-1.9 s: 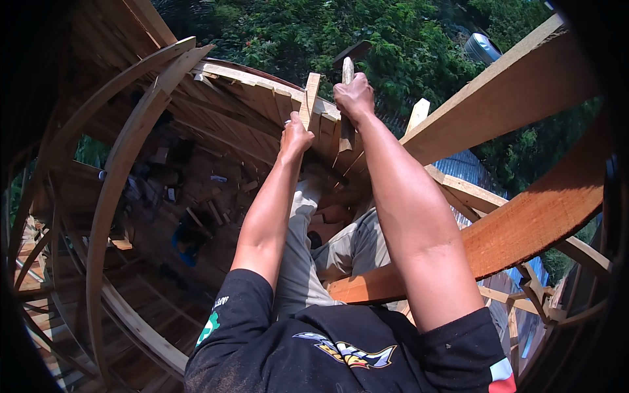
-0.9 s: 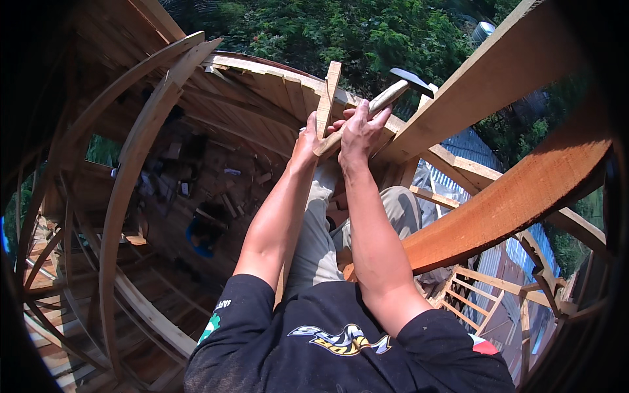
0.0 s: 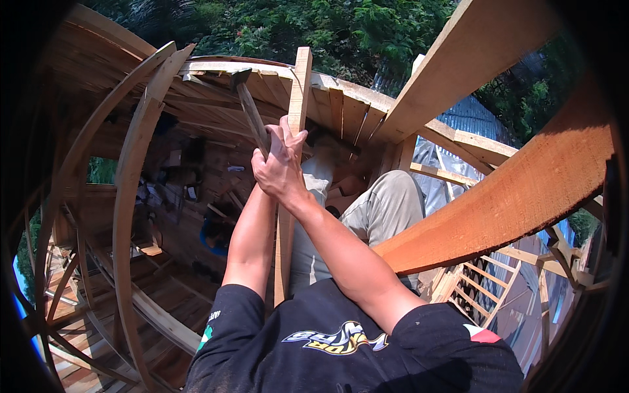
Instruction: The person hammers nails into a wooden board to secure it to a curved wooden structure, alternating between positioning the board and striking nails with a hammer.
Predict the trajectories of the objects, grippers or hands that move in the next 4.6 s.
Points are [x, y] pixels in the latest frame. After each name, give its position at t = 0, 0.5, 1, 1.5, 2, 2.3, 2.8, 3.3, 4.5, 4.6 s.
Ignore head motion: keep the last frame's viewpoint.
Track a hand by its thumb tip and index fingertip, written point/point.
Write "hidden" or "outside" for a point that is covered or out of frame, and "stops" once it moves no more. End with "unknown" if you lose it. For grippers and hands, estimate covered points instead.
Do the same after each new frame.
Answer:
hammer with wooden handle: [254, 118] [300, 45] [296, 63] [291, 58] [268, 38] [299, 63] [306, 67] [304, 66] [300, 11] [307, 27]
narrow curved wooden board: [291, 162] [297, 160] [302, 148] [304, 140] [305, 141] [304, 139] [306, 135] stops
right hand: [261, 150]/[272, 123] [301, 64]/[313, 50] [311, 88]/[310, 61] [312, 99]/[306, 65] [292, 80]/[285, 42] [314, 97]/[308, 62] [313, 99]/[316, 69] [309, 98]/[316, 67] [294, 61]/[295, 17] [301, 83]/[304, 45]

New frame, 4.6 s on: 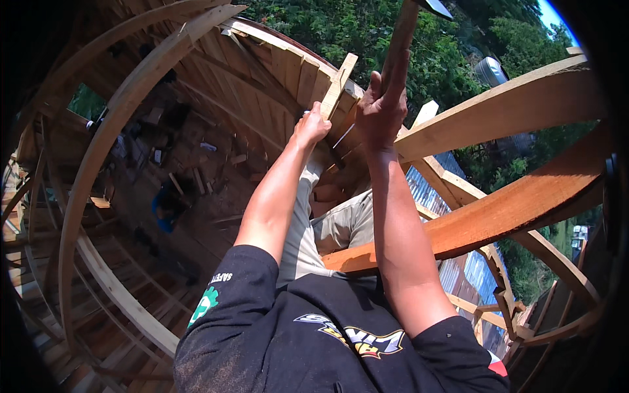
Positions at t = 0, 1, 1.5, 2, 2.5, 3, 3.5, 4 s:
hammer with wooden handle: [401, 44] [397, 56] [387, 56] [377, 72] [349, 98] [294, 121] [272, 69] outside
narrow curved wooden board: [320, 126] [321, 123] [321, 125] [325, 125] [305, 138] [249, 97] [232, 66] [274, 49]
left hand: [326, 121]/[318, 109] [328, 122]/[319, 110] [330, 122]/[321, 108] [328, 123]/[320, 110] [329, 121]/[319, 110] [292, 31]/[281, 26] outside [308, 71]/[276, 36]
right hand: [369, 81]/[394, 55] [368, 95]/[393, 69] [366, 98]/[384, 76] [360, 109]/[375, 84] [338, 118]/[350, 117] [265, 141]/[273, 140] [232, 94]/[247, 94] outside

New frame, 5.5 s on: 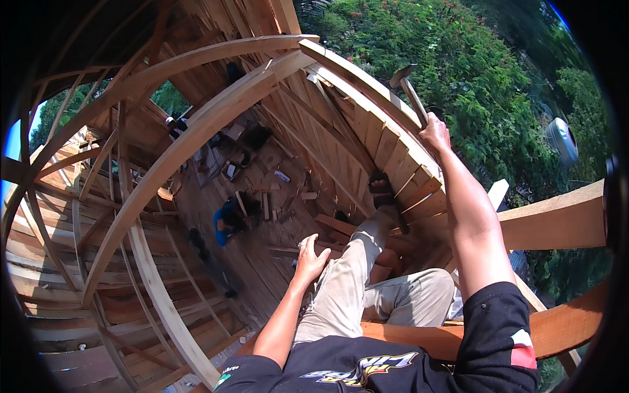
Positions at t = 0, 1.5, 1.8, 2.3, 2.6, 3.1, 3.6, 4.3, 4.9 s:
hammer with wooden handle: [415, 102] [414, 115] [415, 117] [425, 132] [423, 131] [421, 130] [429, 136] [435, 139] [440, 123]
narrow curved wooden board: [393, 110] [406, 126] [408, 133] [419, 145] [413, 140] [408, 139] [422, 150] [430, 162] [421, 151]
left hand: [328, 251]/[315, 234] [355, 227]/[346, 210] [388, 134]/[384, 116] [393, 127]/[397, 113] [394, 126]/[397, 112] [388, 121]/[392, 110] [390, 123]/[390, 106] [395, 127]/[389, 105] [388, 113]/[386, 101]
right hand: [424, 130]/[427, 121] [414, 139]/[421, 129] [415, 143]/[419, 133] [426, 159]/[432, 147] [427, 159]/[434, 147] [430, 158]/[437, 149] [429, 160]/[437, 149] [432, 161]/[436, 148] [433, 135]/[442, 142]

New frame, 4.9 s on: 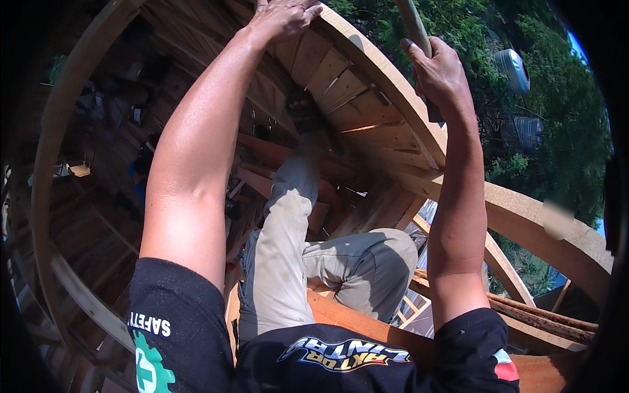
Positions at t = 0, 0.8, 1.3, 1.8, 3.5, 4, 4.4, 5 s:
hammer with wooden handle: [415, 29] [366, 16] [369, 18] [369, 21] outside hidden outside outside
narrow curved wooden board: [378, 67] [334, 13] [324, 1] stops
left hand: [318, 8]/outside [325, 14]/outside [202, 16]/outside [81, 95]/[61, 86] [75, 90]/[61, 79] [74, 91]/[59, 81] unknown
right hand: [402, 45]/[414, 56] [373, 49]/[387, 43] [376, 49]/[386, 43] [375, 49]/[387, 43] outside outside outside [338, 26]/[357, 14]

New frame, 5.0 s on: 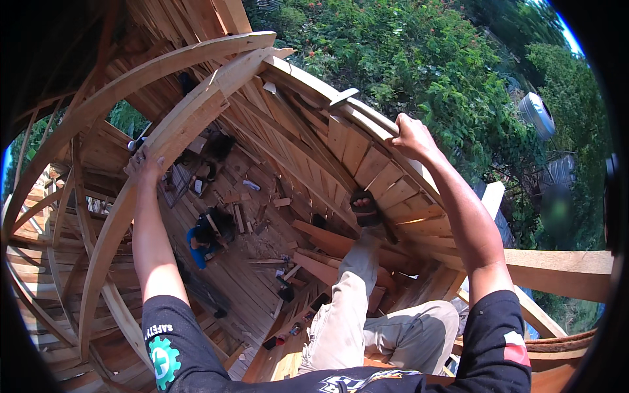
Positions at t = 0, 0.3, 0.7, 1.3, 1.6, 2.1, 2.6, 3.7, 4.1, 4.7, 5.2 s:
hammer with wooden handle: [371, 116] [360, 117] [366, 120] [384, 105] [410, 108] [402, 113] [408, 107] [409, 105] [380, 98] [320, 67] [306, 56]
narrow curved wooden board: [378, 130] [378, 130] [378, 130] [378, 130] [390, 140] [386, 140] [386, 137] [386, 140] [376, 132] [364, 123] [341, 120]
left hand: [161, 160]/[145, 143] [157, 162]/[141, 147] [159, 161]/[143, 145] [377, 142]/[372, 110] [403, 165]/[394, 137] [402, 163]/[388, 140] [396, 161]/[396, 139] [403, 166]/[387, 139] [397, 159]/[392, 136] [396, 156]/[393, 135] [382, 150]/[383, 137]
right hand: [388, 142]/[401, 129] [384, 143]/[389, 131] [385, 142]/[390, 131] [392, 129]/[401, 125] [411, 134]/[420, 133] [407, 133]/[418, 137] [413, 137]/[424, 136] [412, 130]/[420, 133] [391, 135]/[390, 123] [322, 87]/[318, 66] [308, 62]/[304, 37]

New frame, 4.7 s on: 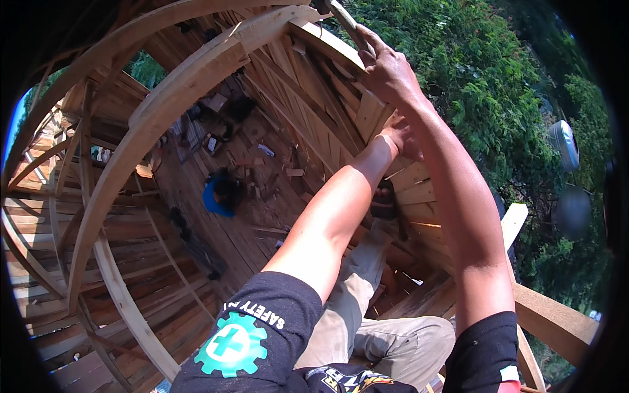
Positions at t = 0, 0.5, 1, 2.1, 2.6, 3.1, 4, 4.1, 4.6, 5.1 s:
hammer with wooden handle: [352, 29] [338, 11] [366, 6] hidden hidden [399, 52] [433, 125] [428, 123] [452, 133] [455, 134]
narrow curved wooden board: [395, 103] [370, 95] [391, 95] [394, 95] [392, 96] [392, 97] [410, 117] [407, 120] [430, 148] [423, 138]
left hand: [421, 147]/[422, 124] [407, 138]/[411, 124] [429, 157]/[425, 125] [424, 150]/[424, 129] [434, 164]/[422, 125] [422, 156]/[426, 122] [420, 153]/[424, 118] [417, 152]/[420, 118] [433, 173]/[431, 140] [429, 135]/[401, 116]
right hand: [351, 53]/[350, 28] [339, 17]/outside [362, 11]/outside [367, 11]/outside outside [407, 86]/[412, 79] [444, 164]/[453, 153] [442, 163]/[450, 153] [448, 165]/[457, 165] [452, 170]/[462, 170]

